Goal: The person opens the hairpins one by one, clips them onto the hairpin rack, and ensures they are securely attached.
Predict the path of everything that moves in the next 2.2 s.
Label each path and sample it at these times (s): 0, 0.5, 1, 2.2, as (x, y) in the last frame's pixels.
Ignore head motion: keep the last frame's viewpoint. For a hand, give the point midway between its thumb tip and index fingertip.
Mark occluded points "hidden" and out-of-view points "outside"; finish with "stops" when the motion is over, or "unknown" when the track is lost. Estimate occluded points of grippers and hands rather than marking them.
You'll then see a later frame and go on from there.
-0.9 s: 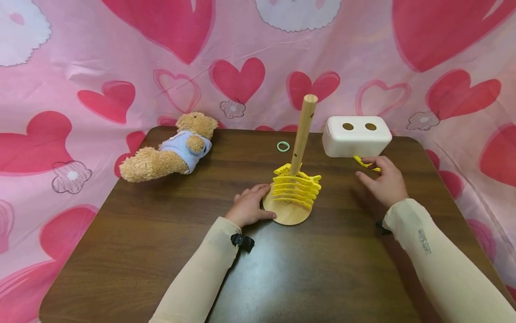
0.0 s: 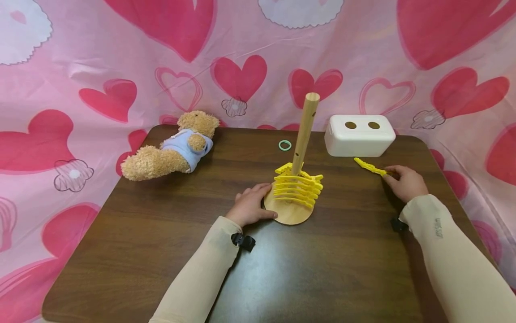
yellow banana hair clip: (371, 167) (369, 177) (360, 175) (325, 171)
right hand: (389, 172) (379, 181) (372, 184) (346, 180)

